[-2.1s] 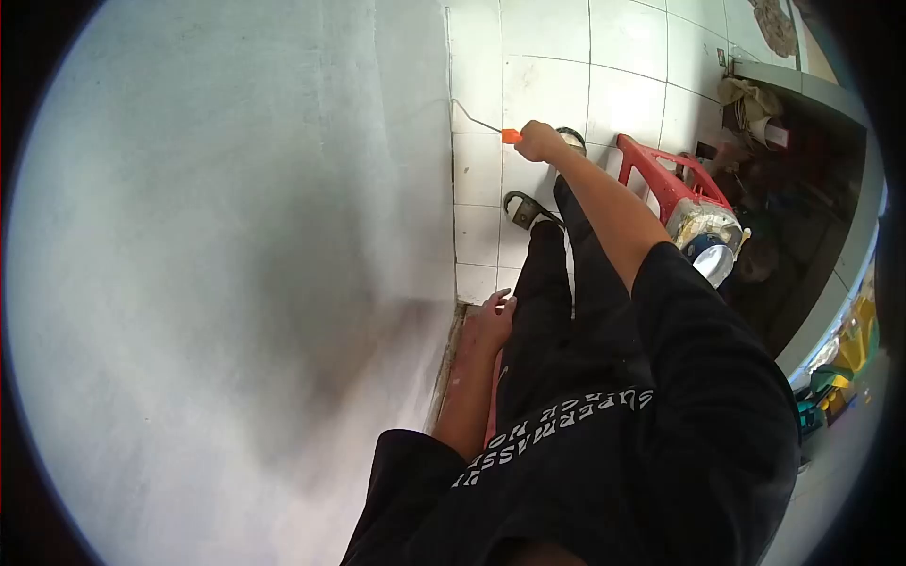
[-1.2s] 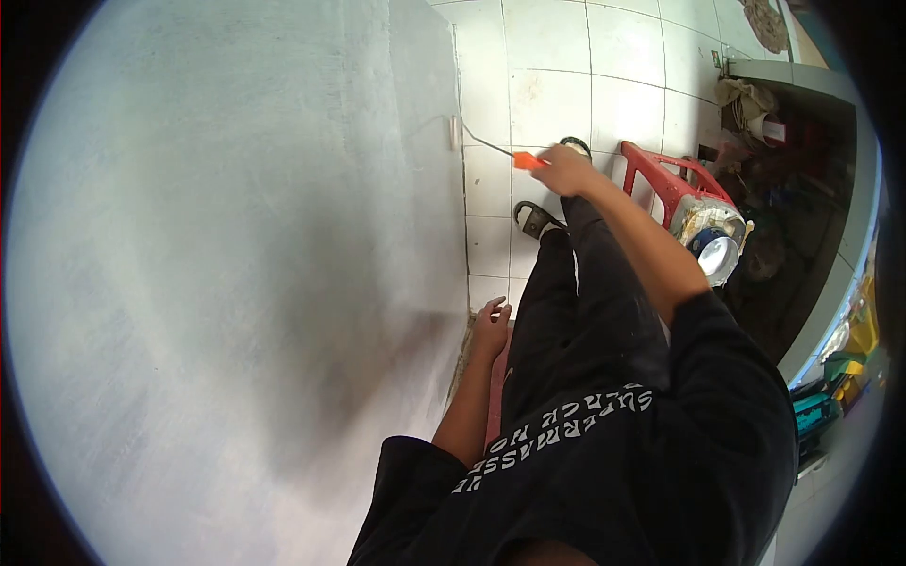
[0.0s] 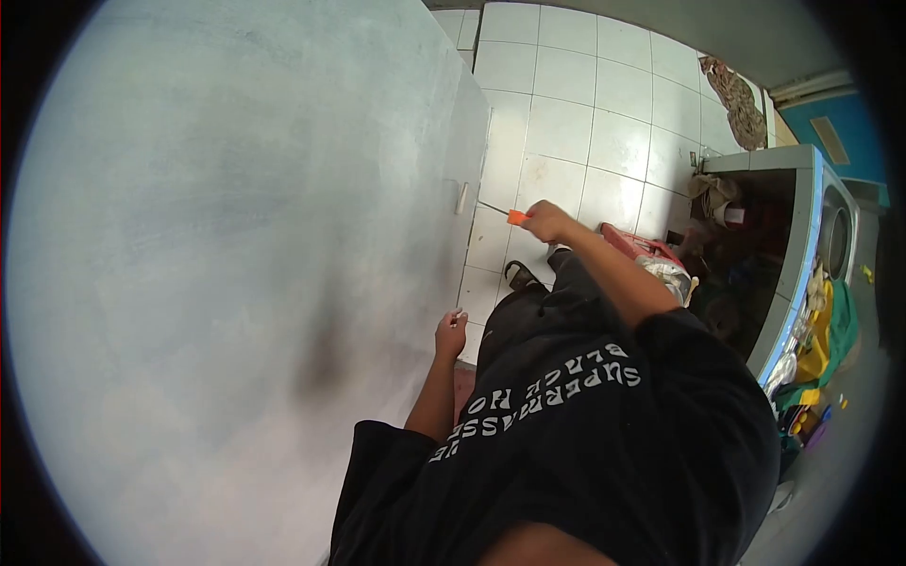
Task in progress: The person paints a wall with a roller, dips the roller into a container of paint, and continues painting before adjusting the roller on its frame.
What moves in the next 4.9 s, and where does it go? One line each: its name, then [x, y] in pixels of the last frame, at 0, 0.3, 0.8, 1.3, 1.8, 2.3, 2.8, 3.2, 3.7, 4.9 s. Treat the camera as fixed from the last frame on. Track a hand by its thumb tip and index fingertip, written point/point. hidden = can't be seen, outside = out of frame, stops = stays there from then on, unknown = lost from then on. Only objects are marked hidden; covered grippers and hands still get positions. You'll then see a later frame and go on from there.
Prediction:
paint roller with orange handle: [498, 211] [512, 229] [488, 209] [513, 256] [490, 229] [511, 256] [501, 263] [500, 258] [511, 257] [661, 319]
left hand: [466, 314]/[460, 309] [467, 335]/[462, 330] [476, 368]/[471, 365] [465, 380]/[463, 375] [476, 366]/[475, 361] [477, 364]/[476, 360] [476, 362]/[473, 357] [483, 364]/[477, 358] [476, 365]/[469, 357] [519, 272]/[513, 257]
right hand: [523, 227]/[529, 227] [570, 257]/[569, 244] [497, 215]/[508, 217] [571, 287]/[568, 274] [498, 240]/[504, 242] [548, 277]/[549, 265] [531, 283]/[533, 278] [528, 279]/[530, 274] [533, 279]/[538, 276] [633, 396]/[633, 396]

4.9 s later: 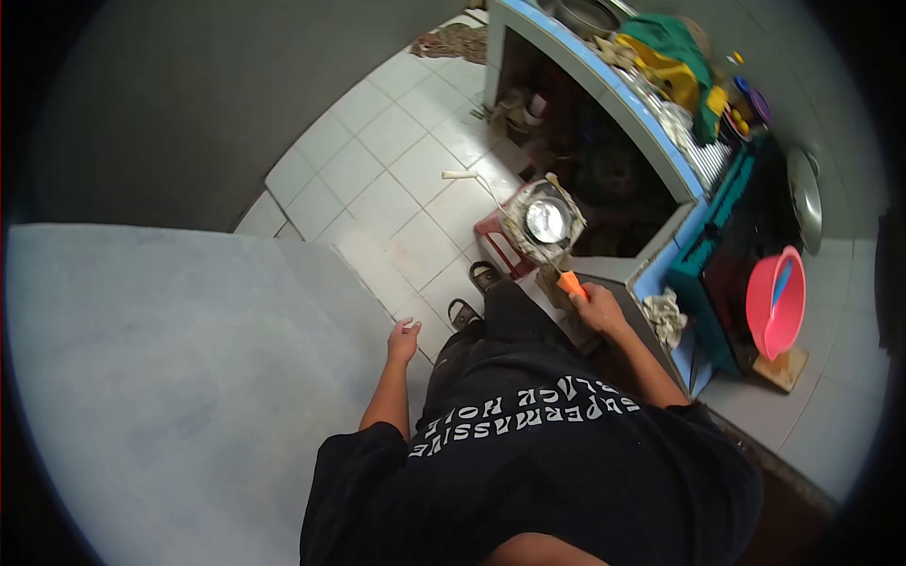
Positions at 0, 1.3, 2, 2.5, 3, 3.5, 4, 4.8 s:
paint roller with orange handle: [518, 231] [603, 273] [603, 277] [604, 274] [604, 276] [598, 273] stops
left hand: [419, 322]/[410, 318] [520, 268]/[509, 264] [530, 229]/[521, 230] [526, 215]/[516, 212] [527, 211]/[521, 204] [524, 227]/[519, 221] stops
right hand: [572, 295]/[579, 295] [637, 346]/[644, 332] [647, 350]/[653, 332] [651, 345]/[656, 327] [649, 341]/[654, 322] [642, 331]/[646, 315] [647, 332]/[651, 313] [627, 337]/[632, 318]

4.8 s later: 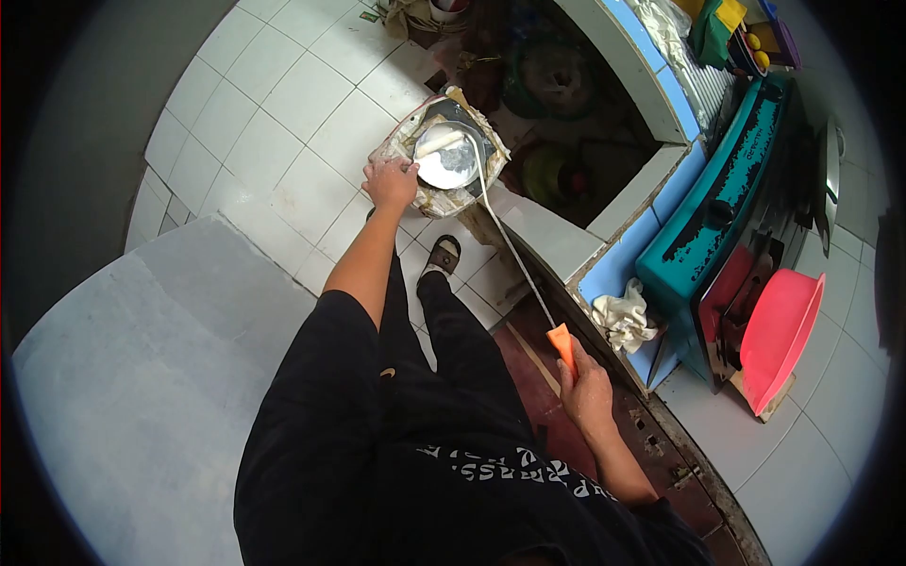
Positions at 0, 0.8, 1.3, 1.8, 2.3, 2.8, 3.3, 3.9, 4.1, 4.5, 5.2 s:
paint roller with orange handle: [518, 259] [530, 268] [520, 274] [535, 297] [431, 324] [266, 379] [281, 320] [328, 344] [335, 337] [321, 332] [306, 355]
left hand: [415, 170]/[406, 166] [413, 162]/[403, 154] [391, 253]/[372, 243] [402, 257]/[383, 244] [332, 314]/[311, 305] [296, 363]/[281, 359] [316, 390]/[309, 385] [370, 433]/[364, 429] [375, 431]/[369, 426] [406, 427]/[400, 423] [413, 425]/[404, 420]
right hand: [564, 366]/[574, 336] [580, 379]/[591, 350] [568, 388]/[560, 374] [595, 399]/[567, 402] [582, 414]/[547, 415] [438, 445]/[422, 423] [345, 345]/[364, 310] [369, 337]/[381, 319] [371, 330]/[375, 319] [350, 331]/[350, 322] [338, 347]/[349, 338]

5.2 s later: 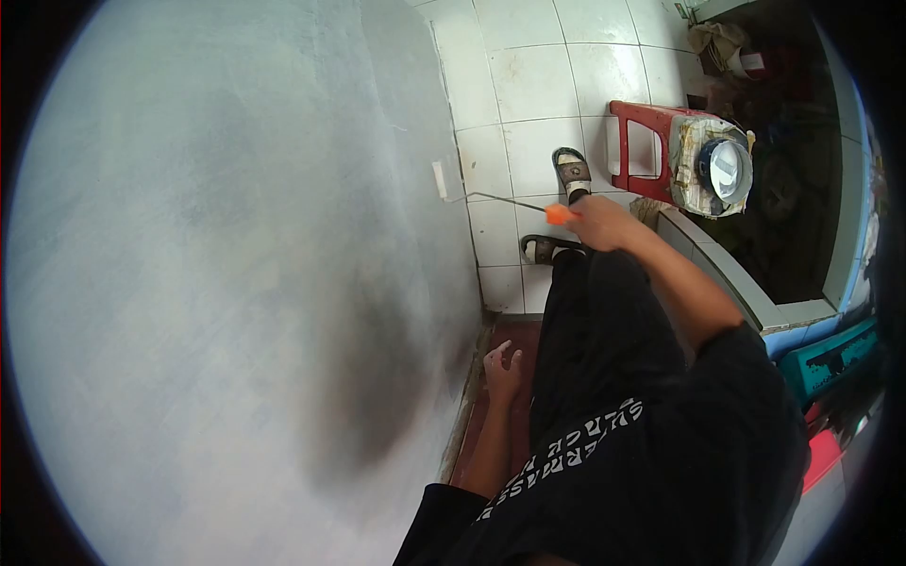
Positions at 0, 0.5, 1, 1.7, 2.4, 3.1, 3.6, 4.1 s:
paint roller with orange handle: [512, 202] [493, 178] [487, 180] [490, 173] [485, 160] [486, 153] [519, 158] [484, 149]
left hand: [519, 351]/[508, 340] [518, 347]/[507, 337] [523, 336]/[512, 324] [522, 334]/[512, 322] [521, 331]/[512, 320] [525, 308]/[514, 299] [513, 317]/[504, 307] [515, 313]/[505, 304]
right hand: [569, 224]/[578, 225] [525, 195]/[526, 191] [511, 189]/[521, 190] [525, 187]/[530, 184] [516, 172]/[523, 171] [516, 167]/[527, 166] [642, 180]/[640, 173] [518, 163]/[523, 162]

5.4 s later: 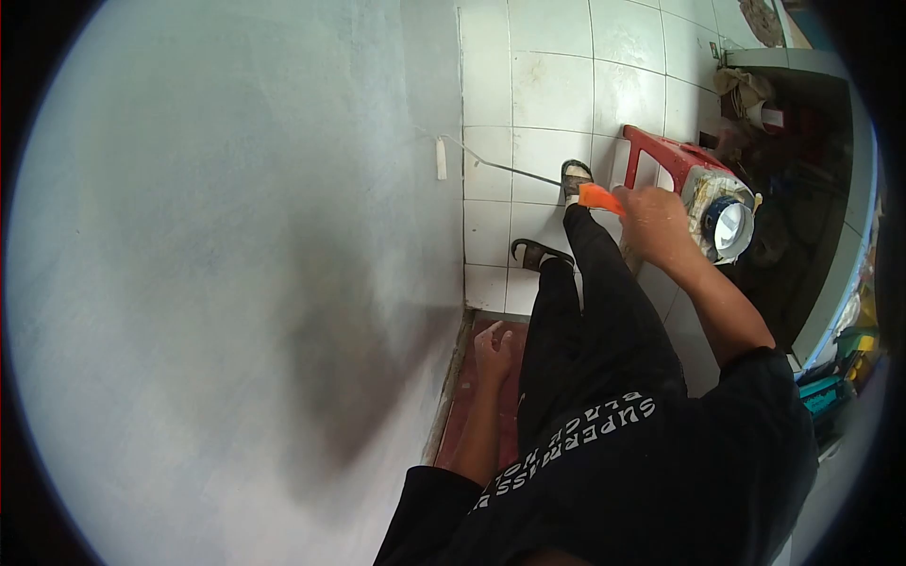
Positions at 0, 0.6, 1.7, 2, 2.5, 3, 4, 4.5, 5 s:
paint roller with orange handle: [525, 174] [557, 184] [513, 156] [515, 168] [511, 168] [559, 243] [549, 227] [516, 166] [552, 199]
left hand: [509, 333]/[500, 323] [512, 326]/[502, 315] [525, 329]/[515, 318] [510, 337]/[501, 326] [522, 333]/[512, 323] [509, 338]/[500, 328] [507, 346]/[499, 336] [505, 351]/[496, 342] [518, 332]/[508, 321]
right hand: [625, 208]/[622, 200] [671, 231]/[665, 211] [569, 163]/[565, 161] [573, 190]/[572, 184] [561, 180]/[562, 175] [673, 303]/[667, 269] [630, 273]/[635, 258] [554, 187]/[557, 184] [644, 232]/[657, 237]

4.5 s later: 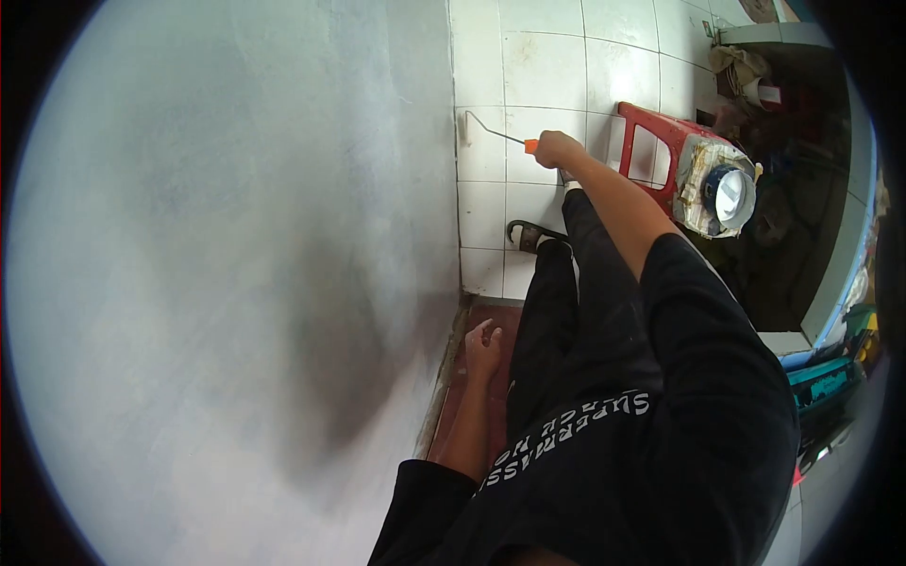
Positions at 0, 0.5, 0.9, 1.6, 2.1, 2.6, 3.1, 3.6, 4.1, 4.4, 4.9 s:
paint roller with orange handle: [505, 136] [534, 142] [502, 124] [543, 165] [498, 183] [536, 248] [490, 183] [538, 233] [521, 211] [544, 242] [501, 211]
left hand: [499, 329]/[490, 320] [512, 305]/[500, 294] [515, 302]/[503, 292] [509, 311]/[500, 300] [495, 340]/[487, 329] [492, 337]/[484, 325] [502, 328]/[495, 316] [511, 329]/[504, 318] [500, 331]/[493, 320] [509, 330]/[503, 320] [501, 339]/[494, 327]
right hand: [545, 155]/[549, 153] [636, 172]/[652, 181] [547, 138]/[565, 142] [648, 211]/[647, 191] [528, 205]/[534, 202] [631, 290]/[631, 278] [515, 205]/[521, 203] [605, 270]/[611, 266] [566, 235]/[580, 233] [617, 276]/[619, 269] [532, 236]/[542, 235]

